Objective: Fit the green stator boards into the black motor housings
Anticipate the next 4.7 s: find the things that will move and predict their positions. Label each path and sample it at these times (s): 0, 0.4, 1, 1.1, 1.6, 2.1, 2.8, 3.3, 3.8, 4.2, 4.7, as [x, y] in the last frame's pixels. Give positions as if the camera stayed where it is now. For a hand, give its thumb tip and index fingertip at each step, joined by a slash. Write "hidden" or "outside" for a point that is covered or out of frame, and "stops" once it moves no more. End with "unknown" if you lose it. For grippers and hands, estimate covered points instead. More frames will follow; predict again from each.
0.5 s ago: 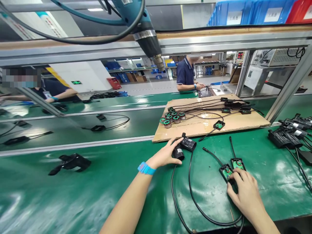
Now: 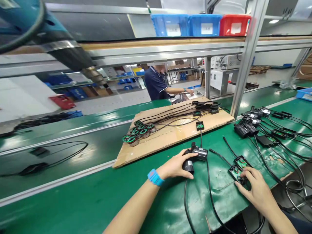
black motor assembly with cable and control box: [188, 166] [224, 151] [231, 141] stops
black motor assembly with cable and control box: [199, 153] [230, 142] [238, 135] stops
green stator board with cable and control box: hidden hidden hidden hidden hidden hidden [122, 167] [130, 185] [133, 185] [134, 185] [114, 190]
green stator board with cable and control box: hidden hidden hidden hidden hidden hidden [103, 176] [106, 204] [118, 201] [115, 205] [108, 211]
left hand: [191, 181]/[196, 155] [232, 159]/[229, 140] [226, 159]/[221, 141] [215, 175]/[211, 152] [141, 141]/[133, 134] [138, 143]/[134, 138] [114, 173]/[120, 161] [132, 189]/[137, 178] [129, 197]/[131, 182] [123, 206]/[129, 183] [116, 216]/[126, 185]
right hand: [237, 182]/[241, 177] [248, 167]/[253, 164] [255, 167]/[257, 162] [247, 172]/[248, 165] [196, 184]/[196, 172] [196, 182]/[196, 172] [158, 145]/[156, 140] outside [215, 177]/[213, 174] [193, 168]/[199, 152] [203, 152]/[207, 134]

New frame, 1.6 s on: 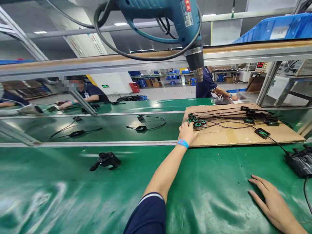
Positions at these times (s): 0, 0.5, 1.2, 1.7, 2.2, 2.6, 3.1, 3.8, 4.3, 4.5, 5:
green stator board with cable and control box: hidden hidden [188, 149] [198, 167] [195, 167] [196, 167] [208, 168] [196, 167] [199, 166] stops
green stator board with cable and control box: hidden hidden [185, 151] [195, 175] [187, 175] [188, 178] [186, 180] [188, 171] [191, 170] [190, 173] [190, 173]
left hand: [198, 132]/[192, 124] [194, 133]/[191, 128] [187, 152]/[189, 144] [193, 169]/[195, 162] [189, 175]/[188, 164] [187, 180]/[189, 164] [184, 186]/[188, 165] [191, 177]/[194, 163] [195, 177]/[192, 157] [193, 188]/[189, 157] [132, 148]/[127, 147]
right hand: [249, 194]/[248, 181] [249, 192]/[248, 182] [212, 140]/[211, 135] outside [278, 198]/[274, 193] [248, 176]/[255, 162] [296, 167]/[305, 150] [272, 185]/[271, 174] [239, 183]/[234, 174] [209, 179]/[206, 161] [195, 168]/[202, 162]

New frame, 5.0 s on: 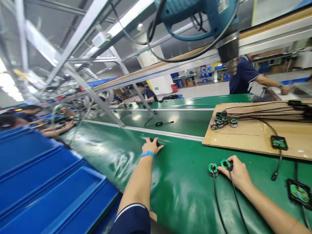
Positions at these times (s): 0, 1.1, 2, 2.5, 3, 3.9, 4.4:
green stator board with cable and control box: [226, 164] outside outside outside outside outside outside
black motor housing: [155, 142] [227, 231] outside hidden hidden outside [220, 229]
left hand: [169, 135]/[166, 133] [216, 212]/outside [218, 212]/outside unknown
right hand: [219, 166]/[228, 162] outside outside/[224, 233] outside/[227, 222] outside/[222, 233] outside/[234, 223] outside/[238, 232]

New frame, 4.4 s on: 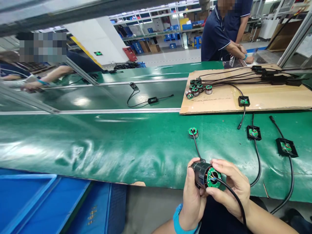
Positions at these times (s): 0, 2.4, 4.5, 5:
green stator board with cable and control box: [213, 178] [199, 174] [214, 128] [214, 128]
black motor housing: [201, 174] [178, 177] [211, 122] [211, 122]
left hand: [190, 169]/[198, 162] [142, 164]/[145, 161] unknown
right hand: [209, 190]/[215, 166] [185, 187]/[187, 154] [238, 168]/[240, 156] [243, 159]/[247, 156]

